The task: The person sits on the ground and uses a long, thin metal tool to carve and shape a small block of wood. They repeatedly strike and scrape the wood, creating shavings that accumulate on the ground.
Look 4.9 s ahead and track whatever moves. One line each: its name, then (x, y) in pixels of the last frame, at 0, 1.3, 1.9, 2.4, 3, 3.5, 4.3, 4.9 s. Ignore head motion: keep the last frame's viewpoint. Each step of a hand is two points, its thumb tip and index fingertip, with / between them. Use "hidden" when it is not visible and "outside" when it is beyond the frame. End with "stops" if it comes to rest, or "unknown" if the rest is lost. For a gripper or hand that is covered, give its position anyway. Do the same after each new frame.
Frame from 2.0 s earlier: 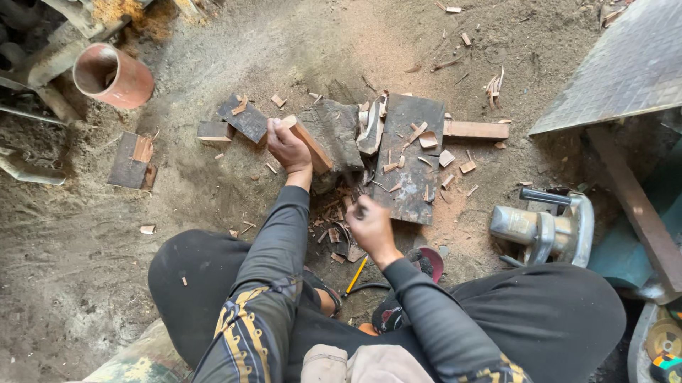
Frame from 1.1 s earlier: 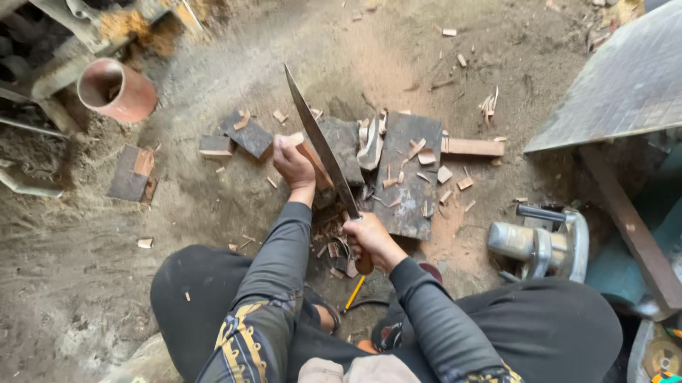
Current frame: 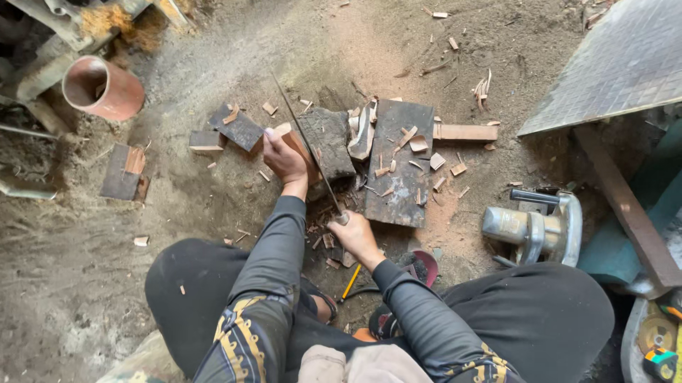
long machete with wooden handle: (313, 155) (355, 110) (315, 144) (321, 150) (319, 152) (318, 159) (319, 154) (311, 152)
reddish-brown wooden block: (297, 147) (303, 152) (300, 150) (298, 150) (299, 151) (299, 153) (282, 141) (294, 149)
left hand: (266, 128)/(278, 125) (272, 136)/(276, 127) (269, 132)/(282, 128) (265, 135)/(277, 126) (268, 137)/(279, 131) (266, 133)/(280, 131) (269, 133)/(265, 132) (281, 131)/(281, 131)
right hand: (331, 220)/(338, 221) (345, 208)/(352, 214) (341, 218)/(345, 217) (335, 215)/(341, 218) (336, 220)/(339, 221) (337, 221)/(339, 220) (336, 217)/(341, 220) (336, 223)/(340, 221)

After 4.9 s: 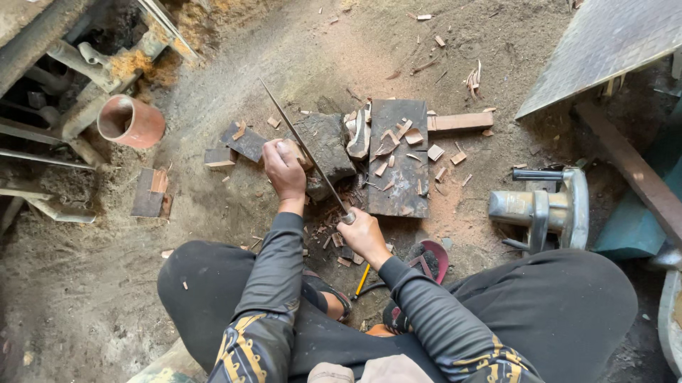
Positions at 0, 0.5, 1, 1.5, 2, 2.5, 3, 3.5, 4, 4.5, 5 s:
long machete with wooden handle: (311, 157) (307, 121) (286, 118) (303, 146) (284, 129) (288, 122) (302, 144) (301, 152) (302, 150) (294, 117) (310, 151)
left hand: (281, 140)/(283, 141) (282, 151)/(280, 148) (281, 154)/(279, 151) (282, 154)/(279, 151) (284, 156)/(281, 152) (282, 157)/(281, 154) (282, 155)/(280, 150) stops
right hand: (341, 222)/(346, 221) (332, 201)/(344, 208) (330, 212)/(331, 211) (324, 219)/(327, 221) (328, 206)/(337, 211) (325, 209)/(325, 202) (330, 215)/(333, 213) (327, 212)/(333, 214) (327, 213)/(329, 209) (327, 206)/(336, 208) (334, 216)/(339, 218)

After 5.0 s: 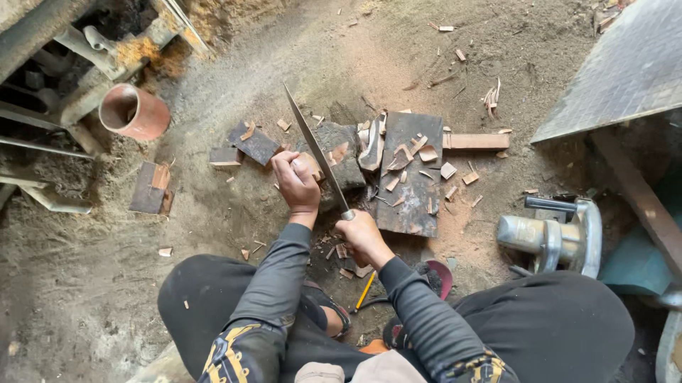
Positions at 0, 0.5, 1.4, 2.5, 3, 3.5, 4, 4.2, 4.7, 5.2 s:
long machete with wooden handle: (321, 157) (325, 165) (324, 117) (328, 165) (397, 137) (353, 149) (330, 169) (325, 175) (334, 138) (332, 144)
reddish-brown wooden block: (307, 167) (306, 167) (310, 164) (303, 160) (295, 170) (300, 175) (314, 172) (309, 170) (306, 171) (311, 181)
left hand: (299, 160)/(295, 156) (299, 162)/(296, 157) (303, 154)/(297, 151) (301, 148)/(291, 145) (282, 160)/(280, 159) (313, 170)/(279, 141) (309, 162)/(306, 148) (285, 153)/(296, 147) (293, 163)/(302, 158) (296, 172)/(303, 167)
right hand: (341, 226)/(346, 228) (337, 226)/(341, 224) (346, 214)/(350, 215) (352, 223)/(355, 224) (387, 203)/(393, 204) (374, 258)/(379, 256) (354, 255)/(360, 248) (346, 251)/(352, 240) (349, 233)/(356, 241) (345, 232)/(355, 240)

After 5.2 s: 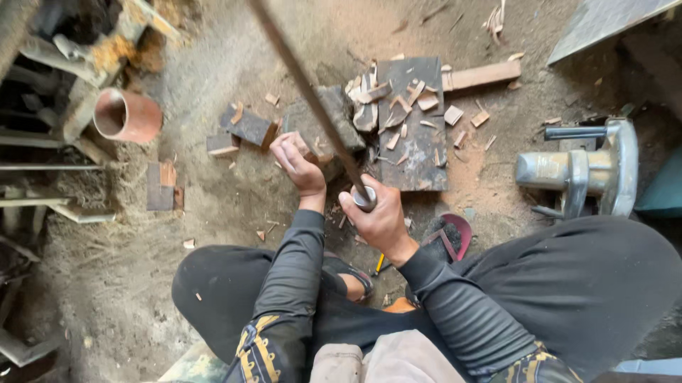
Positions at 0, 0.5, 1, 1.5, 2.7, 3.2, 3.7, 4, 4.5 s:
long machete with wooden handle: (315, 106) (276, 103) (311, 129) (311, 129) (309, 137) (280, 119) (273, 116) (321, 133) (324, 135)

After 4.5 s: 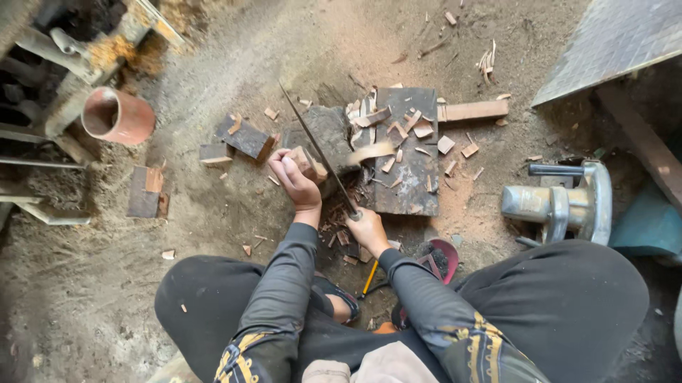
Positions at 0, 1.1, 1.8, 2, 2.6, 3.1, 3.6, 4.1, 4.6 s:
long machete with wooden handle: (322, 155) (338, 148) (319, 140) (300, 119) (302, 115) (312, 153) (303, 158) (298, 118) (309, 154)
left hand: (284, 157)/(288, 151) (288, 145)/(290, 155) (274, 143)/(276, 143) (276, 147)/(278, 147) (278, 155)/(279, 155) (271, 154)/(277, 152) (277, 160)/(280, 159) stops
right hand: (345, 214)/(348, 213) (352, 210)/(356, 215) (344, 212)/(350, 212) (335, 209)/(346, 216) (336, 209)/(341, 209) (333, 228)/(339, 231) (335, 224)/(338, 225) (337, 212)/(342, 213) (335, 225)/(341, 228)

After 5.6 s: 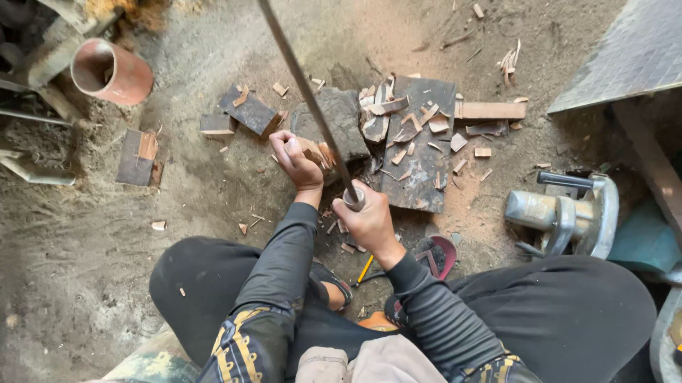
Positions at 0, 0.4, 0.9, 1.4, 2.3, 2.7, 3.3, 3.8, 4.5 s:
long machete with wooden handle: (312, 104) (318, 143) (329, 102) (328, 135) (372, 128) (390, 140) (437, 168) (442, 146) (438, 151)
reddish-brown wooden block: (307, 150) (306, 146) (308, 152) (292, 158) (337, 157) (329, 157) (400, 180) (408, 179) (408, 179)
left hand: (291, 141)/(294, 141) (287, 132)/(292, 133) (292, 142)/(294, 141) (253, 155)/(266, 146) (342, 180)/(330, 161) (335, 181)/(317, 158) (405, 183)/(400, 177) (400, 135)/(400, 131) (386, 121)/(372, 85)
right hand: (343, 204)/(347, 207) (342, 216)/(342, 217) (340, 200)/(348, 204) (347, 206)/(352, 209) (399, 232)/(409, 238) (402, 215)/(407, 213) (416, 204)/(415, 206) (411, 208)/(417, 211) (406, 211)/(414, 215)

